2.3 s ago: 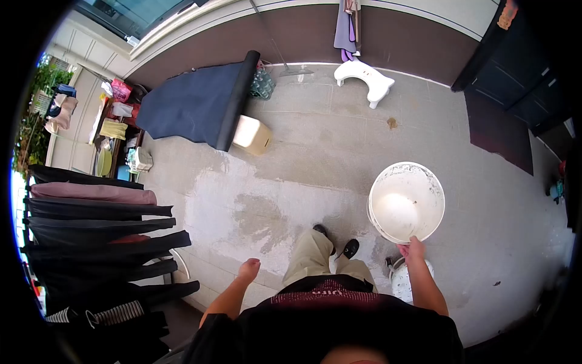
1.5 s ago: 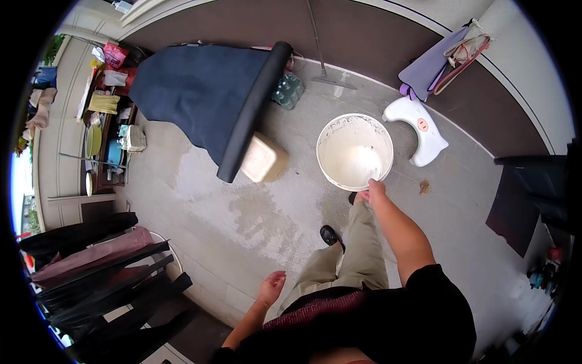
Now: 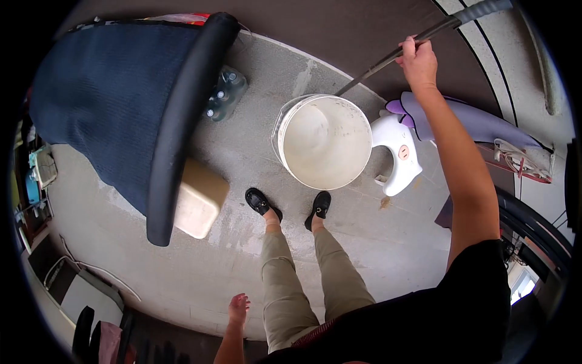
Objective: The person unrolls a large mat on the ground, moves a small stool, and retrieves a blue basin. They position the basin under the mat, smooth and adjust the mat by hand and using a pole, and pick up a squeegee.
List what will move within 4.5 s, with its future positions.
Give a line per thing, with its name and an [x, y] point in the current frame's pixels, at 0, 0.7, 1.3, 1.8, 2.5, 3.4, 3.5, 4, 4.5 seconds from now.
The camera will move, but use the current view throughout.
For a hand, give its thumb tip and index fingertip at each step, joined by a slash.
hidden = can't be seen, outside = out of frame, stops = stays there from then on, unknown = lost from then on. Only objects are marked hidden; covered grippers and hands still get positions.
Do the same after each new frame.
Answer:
large blue mat with black backing: [123, 109] [131, 106] [156, 136] [175, 149] [186, 146] [214, 150] [214, 151] [195, 140] [181, 130]
long-handled squeegee: [400, 53] [414, 87] stops
left hand: [243, 297]/[243, 295] [165, 141]/[147, 141] [206, 161]/[183, 161] [199, 174]/[177, 162] [222, 187]/[208, 175] [226, 206]/[217, 192] [231, 204]/[216, 189] [232, 170]/[227, 165] [244, 180]/[231, 181]
right hand: [417, 45]/[416, 50] [387, 134]/[389, 124] [225, 136]/[235, 127] [224, 118]/[241, 114] [245, 99]/[261, 95] [271, 121]/[270, 112] [270, 117]/[269, 111] [276, 119]/[272, 111] [294, 177]/[298, 159]

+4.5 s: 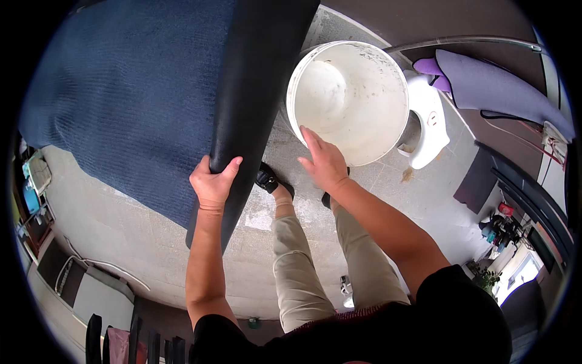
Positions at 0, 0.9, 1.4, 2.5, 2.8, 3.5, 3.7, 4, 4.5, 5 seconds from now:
large blue mat with black backing: [159, 105] [180, 97] [195, 105] [204, 133] [195, 154] [149, 159] [143, 169] [159, 173] [205, 159] [215, 191]
white pig-face stool: [430, 120] [426, 116] [407, 152] [354, 178] [326, 203] [327, 222] stops
left hand: [238, 160]/[221, 163] [203, 140]/[185, 142] [222, 135]/[200, 136] [244, 133]/[216, 130] [250, 139]/[217, 135] [239, 161]/[227, 159] [247, 184]/[233, 180] [250, 249]/[229, 219] [281, 236]/[266, 222] [292, 230]/[271, 216]
right hand: [308, 150]/[313, 126] [414, 153]/[425, 162] [401, 198]/[416, 201] [351, 181]/[365, 156] [314, 207]/[323, 178] [224, 136]/[263, 115] [235, 151]/[258, 124] [260, 200]/[266, 172] [319, 181]/[317, 164] [312, 180]/[314, 166]

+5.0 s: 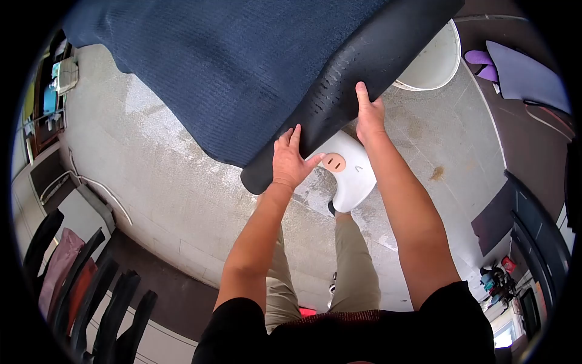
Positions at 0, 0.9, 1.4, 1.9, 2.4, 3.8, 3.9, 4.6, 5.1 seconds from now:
large blue mat with black backing: [246, 68] [261, 62] [256, 52] [299, 68] [323, 86] [353, 92] [355, 86] [319, 84] [218, 39]
left hand: [315, 154]/[297, 126] [310, 186]/[300, 178] [312, 191]/[310, 172] [338, 191]/[319, 167] [337, 179]/[327, 168] [358, 188]/[343, 172] [354, 189]/[336, 175] [350, 209]/[329, 205] [395, 311]/[391, 311]
right hand: [360, 82]/[363, 80] [380, 106]/[376, 106] [376, 85]/[422, 65] [418, 111]/[418, 103] [427, 100]/[401, 69] [456, 131]/[444, 120] [454, 127]/[442, 115] [429, 148]/[412, 126] [486, 190]/[481, 173]

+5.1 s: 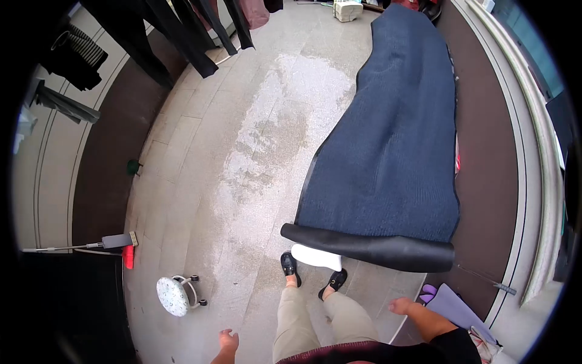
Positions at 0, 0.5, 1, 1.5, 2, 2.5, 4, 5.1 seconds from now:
left hand: [237, 335]/[231, 332] [256, 363]/[249, 356] outside outside outside [152, 297]/[152, 295] outside/[316, 0] outside
right hand: [389, 310]/[391, 305] [395, 290]/[398, 283] [350, 326]/[353, 318] [316, 256]/[321, 254] [234, 285]/[238, 276] [288, 285]/[298, 280] [381, 32]/[385, 38] [395, 6]/[397, 10]

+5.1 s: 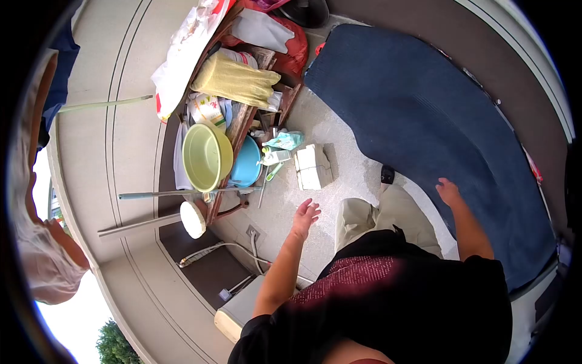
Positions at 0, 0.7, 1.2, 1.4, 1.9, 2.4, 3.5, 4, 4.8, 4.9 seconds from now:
white and red plastic bag: [189, 53] [193, 50] [186, 55] [185, 54] [187, 54] [193, 56] [221, 61] stops
yellow towel: [236, 80] [236, 80] [225, 85] [224, 82] [234, 76] [270, 85] [294, 93] [292, 53] [223, 68] [223, 68]
white paint bucket with red stripe: [242, 61] [242, 61] [240, 62] [240, 61] [250, 49] [249, 69] [265, 79] [272, 84] stops
left hand: [313, 204]/[312, 200] [183, 70]/[199, 68] [181, 69]/[189, 62] [181, 70]/[188, 62] [183, 71]/[190, 65] [187, 71]/[195, 65] [229, 80]/[234, 81] [229, 83]/[233, 84] [220, 85]/[224, 85] [220, 86]/[224, 85]
right hand: [437, 186]/[440, 180] [260, 74]/[268, 66] [214, 63]/[230, 56] [216, 61]/[228, 56] [232, 48]/[236, 44] [269, 52]/[269, 45] [285, 58]/[285, 52] [267, 19]/[269, 18] [227, 38]/[235, 35] [264, 41]/[270, 47]

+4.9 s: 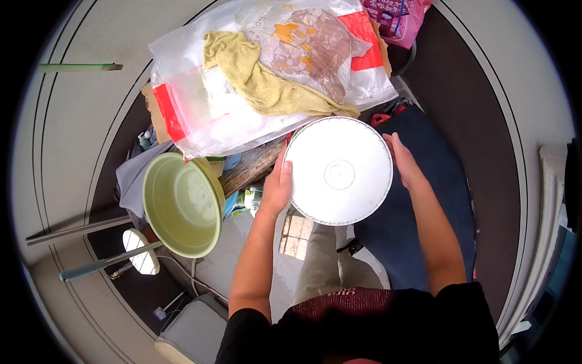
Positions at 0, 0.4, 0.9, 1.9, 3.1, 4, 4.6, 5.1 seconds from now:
white paint bucket with red stripe: [338, 169] [384, 230] [446, 308] outside outside outside [448, 353] [453, 338]
left hand: [287, 162]/[285, 150] [335, 241]/[329, 223] [433, 317]/[440, 298] outside outside outside [444, 354]/[446, 351] [445, 344]/[447, 341]
right hand: [393, 135]/[382, 137] [423, 228]/[413, 214] [436, 331]/[439, 319] outside outside outside [452, 354]/[451, 352] [457, 338]/[459, 335]

